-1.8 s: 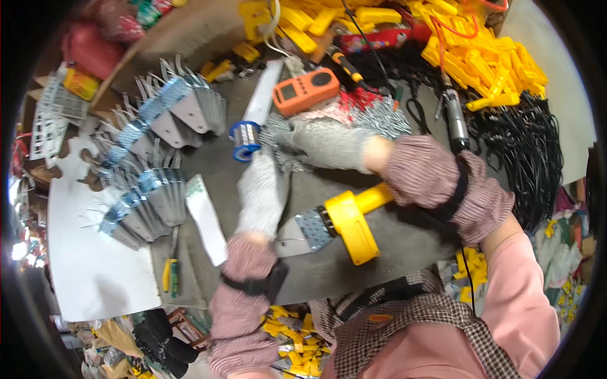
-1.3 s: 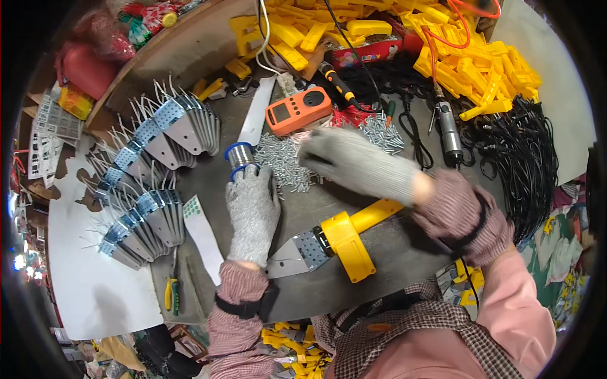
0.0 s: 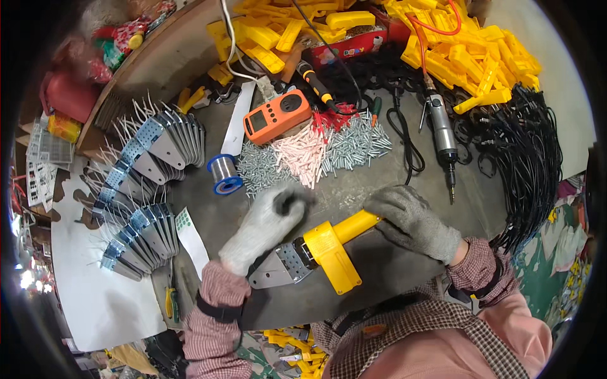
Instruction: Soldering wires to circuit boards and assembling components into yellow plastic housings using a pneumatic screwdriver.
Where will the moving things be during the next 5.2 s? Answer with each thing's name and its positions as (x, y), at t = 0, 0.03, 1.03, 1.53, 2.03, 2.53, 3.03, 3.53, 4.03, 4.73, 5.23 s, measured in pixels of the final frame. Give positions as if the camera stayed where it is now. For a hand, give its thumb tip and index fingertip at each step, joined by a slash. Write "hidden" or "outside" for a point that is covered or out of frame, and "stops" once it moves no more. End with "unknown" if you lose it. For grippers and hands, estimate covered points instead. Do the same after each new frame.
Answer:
yellow pipe welder with metal plate and cord: (327, 249) (328, 246) (338, 253) (333, 250) (337, 250) (345, 241) (345, 240) (346, 240) (338, 259) (353, 276) (317, 254)
silver pneumatic screwdriver: (441, 130) (441, 130) (464, 142) (431, 194) (430, 169) (386, 355) (360, 354) (384, 332) (335, 226) (465, 139) (467, 154)
left hand: (299, 204)/(301, 195) (304, 212)/(307, 204) (378, 225)/(370, 194) (377, 228)/(370, 197) (380, 228)/(372, 201) (382, 222)/(371, 205) (384, 224)/(370, 208) (377, 225)/(369, 208) (327, 256)/(321, 228) (351, 279)/(337, 251) (300, 226)/(301, 221)
right hand: (382, 225)/(372, 204) (382, 225)/(371, 204) (489, 137)/(456, 89) (412, 217)/(394, 174) (457, 195)/(422, 142) (374, 343)/(338, 296) (373, 370)/(331, 328) (365, 350)/(339, 330) (309, 257)/(307, 245) (448, 123)/(450, 113) (351, 125)/(343, 98)

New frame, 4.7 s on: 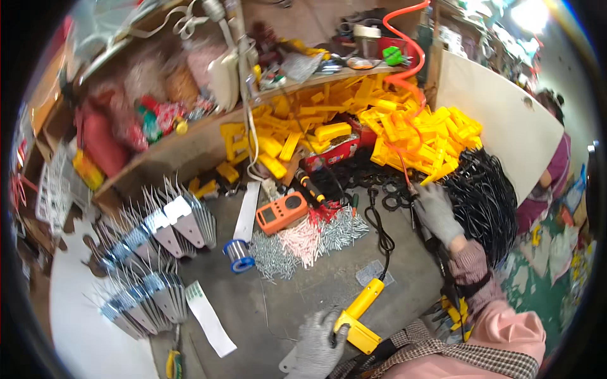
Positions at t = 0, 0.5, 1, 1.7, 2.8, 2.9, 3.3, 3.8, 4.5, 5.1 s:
yellow pipe welder with metal plate and cord: (351, 328) (319, 316) (317, 319) (317, 319) (324, 326) (323, 322) (328, 321) (333, 320) (330, 312) (330, 318)
silver pneumatic screwdriver: (422, 210) (425, 220) (425, 220) (425, 220) (425, 220) (425, 220) (425, 220) (425, 220) (420, 216) (390, 252)
left hand: (350, 329)/(336, 310) (306, 292)/(305, 292) (318, 261)/(314, 250) (315, 266)/(317, 258) (334, 306)/(333, 294) (342, 321)/(333, 297) (350, 321)/(332, 297) (349, 319)/(335, 298) (344, 310)/(328, 293) (342, 312)/(331, 294)
right hand: (409, 203)/(410, 195) (340, 215)/(334, 199) (359, 228)/(362, 220) (352, 253)/(348, 247) (356, 303)/(349, 297) (354, 304)/(348, 299) (355, 310)/(351, 307) (352, 312)/(343, 307) (418, 227)/(409, 214) (386, 241)/(373, 239)

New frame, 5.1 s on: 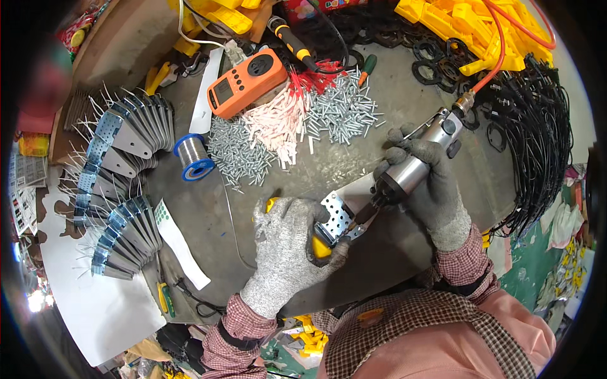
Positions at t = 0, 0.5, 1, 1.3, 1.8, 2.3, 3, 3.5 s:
yellow pipe welder with metal plate and cord: (321, 244) (321, 245) (320, 246) (315, 240) (318, 242) (320, 250) (312, 263) (317, 265)
silver pneumatic screwdriver: (419, 161) (418, 162) (418, 164) (415, 150) (414, 154) (405, 154) (415, 166) (401, 159)
left hand: (336, 242)/(320, 217) (338, 245)/(321, 218) (341, 242)/(322, 220) (323, 228)/(318, 219) (323, 234)/(318, 220) (343, 253)/(324, 215) (301, 284)/(277, 267) (299, 286)/(276, 266)
right hand: (417, 143)/(395, 132) (417, 144)/(396, 141) (412, 152)/(389, 132) (411, 139)/(394, 116) (418, 145)/(385, 121) (403, 144)/(379, 117) (418, 151)/(399, 135) (394, 148)/(373, 136)

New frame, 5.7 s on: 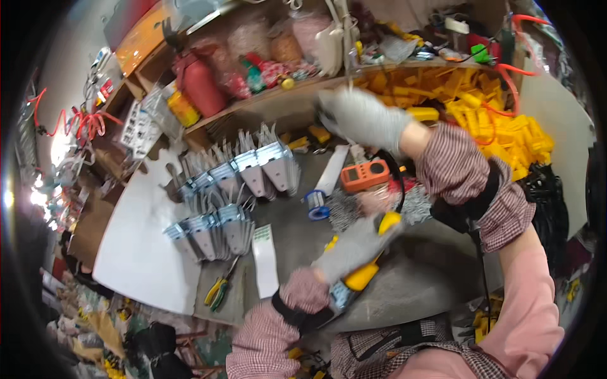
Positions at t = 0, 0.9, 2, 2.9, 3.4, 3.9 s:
yellow pipe welder with metal plate and cord: (358, 270) (357, 267) (351, 264) (352, 270) outside hidden
white sheet of green stickers: (266, 261) (296, 256) (283, 251) stops
left hand: (387, 226)/(375, 221) (298, 247)/(292, 236) (354, 328)/(343, 292) (382, 250)/(370, 230) outside (203, 236)/(197, 224)
right hand: (328, 117)/(326, 110) (309, 230)/(310, 221) (347, 237)/(350, 228) (361, 183)/(359, 169) (380, 348)/(361, 338) (367, 321)/(361, 316)

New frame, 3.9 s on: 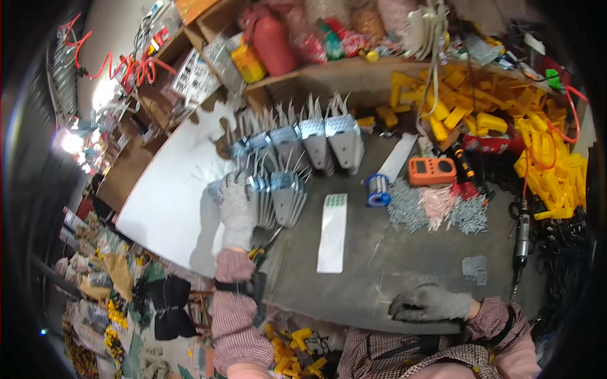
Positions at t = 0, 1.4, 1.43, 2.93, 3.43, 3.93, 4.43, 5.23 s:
metal heating plate with perforated base: (230, 197) (453, 261) (456, 262) (440, 270) (441, 269) (441, 270) (462, 255) (445, 274)
yellow plastic housing: hidden hidden hidden hidden hidden (562, 176) (484, 292) (405, 292)
left hand: (252, 193)/(247, 179) (393, 289)/(394, 254) (396, 291)/(396, 256) (418, 298)/(421, 260) (414, 296)/(425, 261) (417, 298)/(424, 264) (447, 305)/(443, 259) (407, 323)/(423, 272)
right hand: (400, 319)/(395, 312) (413, 276)/(407, 266) (415, 276)/(410, 267) (530, 168)/(529, 165) (556, 172)/(554, 166) (559, 159)/(561, 166) (498, 291)/(495, 261) (481, 237)/(479, 229)

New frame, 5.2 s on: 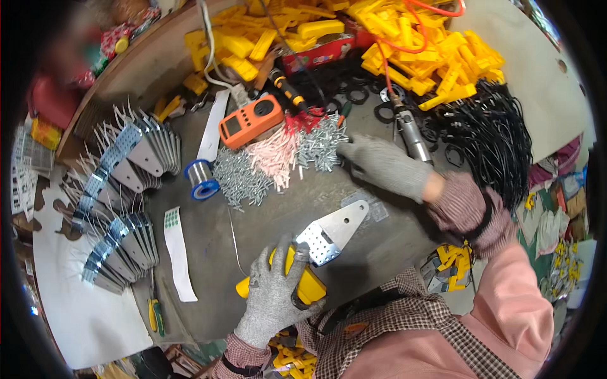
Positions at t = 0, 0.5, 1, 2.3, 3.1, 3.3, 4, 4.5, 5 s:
silver pneumatic screwdriver: (413, 138) (413, 138) (413, 138) (413, 138) (418, 136) (399, 164) (379, 181) (379, 184) (387, 192)
metal heating plate with perforated base: (332, 232) (347, 227) (346, 223) (333, 224) (335, 228) (331, 230) (337, 233) (337, 232) (333, 227)
yellow plastic housing: (296, 277) (303, 282) (309, 283) (311, 281) (315, 279) stops
left hand: (322, 302)/(302, 246) (322, 305)/(313, 254) (325, 306)/(314, 259) (325, 303)/(308, 247) (330, 297)/(318, 252) (333, 301)/(324, 254) (334, 302)/(326, 256) (340, 300)/(331, 253) (333, 299)/(313, 249)
right hand: (357, 167)/(350, 159) (316, 253)/(306, 243) (321, 252)/(305, 238) (335, 262)/(329, 256) (414, 152)/(424, 126) (401, 152)/(382, 141) (382, 160)/(375, 152) (382, 164)/(376, 152) (390, 173)/(381, 165)

